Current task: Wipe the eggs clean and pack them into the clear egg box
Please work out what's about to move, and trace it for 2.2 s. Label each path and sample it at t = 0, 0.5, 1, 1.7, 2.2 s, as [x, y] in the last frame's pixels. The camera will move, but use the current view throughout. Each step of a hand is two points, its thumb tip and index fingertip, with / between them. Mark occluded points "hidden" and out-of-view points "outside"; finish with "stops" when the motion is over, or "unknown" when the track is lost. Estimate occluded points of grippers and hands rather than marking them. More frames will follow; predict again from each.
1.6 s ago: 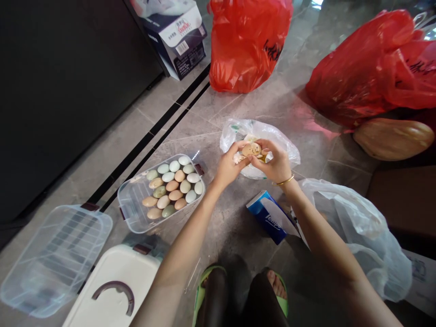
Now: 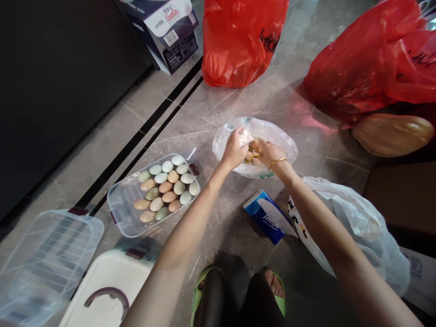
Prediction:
stained crumpled tissue: [245, 138] [251, 156] [252, 149] [243, 151] [244, 147]

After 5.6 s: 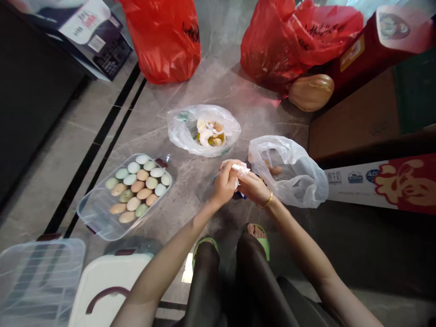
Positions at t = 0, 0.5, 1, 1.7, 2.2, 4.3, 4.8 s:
white tissue: [240, 171] [267, 138] [261, 137] [234, 175] [225, 182] [244, 186] [244, 186]
brown egg: hidden hidden hidden [246, 180] [233, 191] [231, 186] [241, 187]
white plastic bag with black print: [289, 170] [288, 162] [282, 158] [287, 165] stops
left hand: [234, 168]/[242, 166] [268, 148]/[270, 147] [269, 139]/[270, 137] [229, 179]/[231, 157] [221, 174]/[230, 175] [224, 178]/[233, 181] [235, 193]/[238, 184]
right hand: [238, 174]/[228, 177] [279, 148]/[279, 145] [272, 146]/[273, 150] [242, 189]/[248, 175] [231, 201]/[236, 188] [237, 200]/[235, 187] [242, 186]/[235, 191]

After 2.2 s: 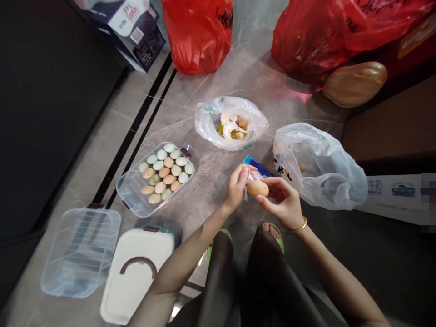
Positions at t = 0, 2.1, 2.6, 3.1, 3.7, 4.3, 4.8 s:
white tissue: [249, 177] [268, 183] [268, 184] [266, 186] [291, 203] [283, 212] [282, 210]
white plastic bag with black print: [319, 167] [319, 167] [319, 167] [319, 167] [315, 164] [302, 176] [304, 174]
left hand: [246, 168]/[254, 171] [249, 173]/[257, 178] [260, 190]/[263, 181] [268, 196]/[260, 180] [291, 207]/[293, 194] [286, 214]/[283, 203] [284, 217]/[281, 202]
right hand: [256, 198]/[262, 185] [258, 197]/[256, 184] [265, 184]/[257, 187] [263, 187]/[255, 182] [299, 199]/[293, 198] [293, 191]/[297, 192] [301, 189]/[303, 190]

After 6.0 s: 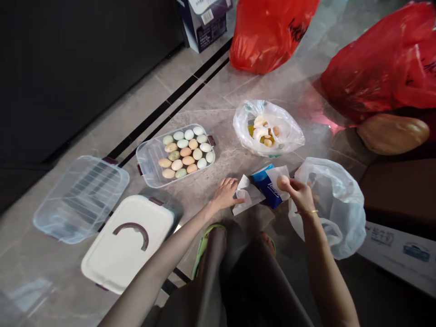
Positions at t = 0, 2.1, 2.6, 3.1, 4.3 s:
white tissue: [247, 194] [236, 183] stops
brown egg: [283, 183] [173, 171] [150, 161] [162, 157] [162, 156]
white tissue: [278, 177] [187, 184] [194, 196] [200, 207] [250, 205]
left hand: [246, 199]/[242, 182] [177, 177]/[177, 163] [159, 165]/[154, 156] [165, 159]/[163, 153] unknown
right hand: [280, 181]/[281, 182] [186, 167]/[186, 169] unknown

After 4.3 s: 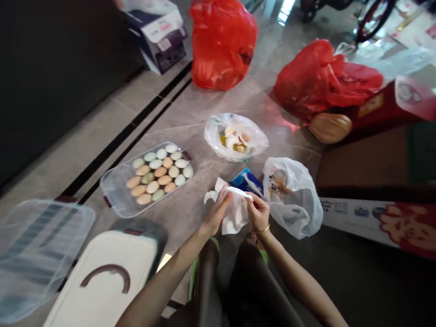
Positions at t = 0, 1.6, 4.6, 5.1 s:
white tissue: [234, 209] [251, 209] [238, 217] [243, 217]
brown egg: hidden [252, 205] [232, 212] [242, 212]
right hand: [247, 198]/[245, 196] [252, 209]/[256, 200] unknown

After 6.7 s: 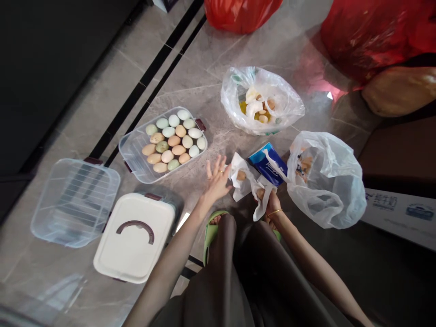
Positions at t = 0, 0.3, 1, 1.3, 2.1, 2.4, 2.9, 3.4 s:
white tissue: [239, 177] [246, 181] [209, 174] [129, 151] [125, 147] [127, 148] [126, 148] hidden
brown egg: [241, 175] [245, 173] [209, 181] hidden hidden hidden hidden hidden
white tissue: [262, 195] [263, 195] [250, 184] [167, 144] [140, 146] [141, 149] [141, 147] hidden
brown egg: [261, 193] [262, 193] [249, 179] [176, 148] hidden hidden [151, 149] [147, 151]
left hand: [229, 183]/[232, 165] [247, 177]/[250, 177] [214, 181]/[215, 172] [135, 154]/[139, 153] [133, 149]/[116, 139] [144, 155]/[138, 148] [139, 153]/[143, 154] [136, 153]/[130, 139]
right hand: [265, 187]/[263, 190] [268, 189]/[265, 190] [248, 186]/[249, 181] [167, 153]/[172, 141] [140, 140]/[135, 140] [143, 147]/[134, 139] [138, 138]/[132, 139] [146, 148]/[136, 146]

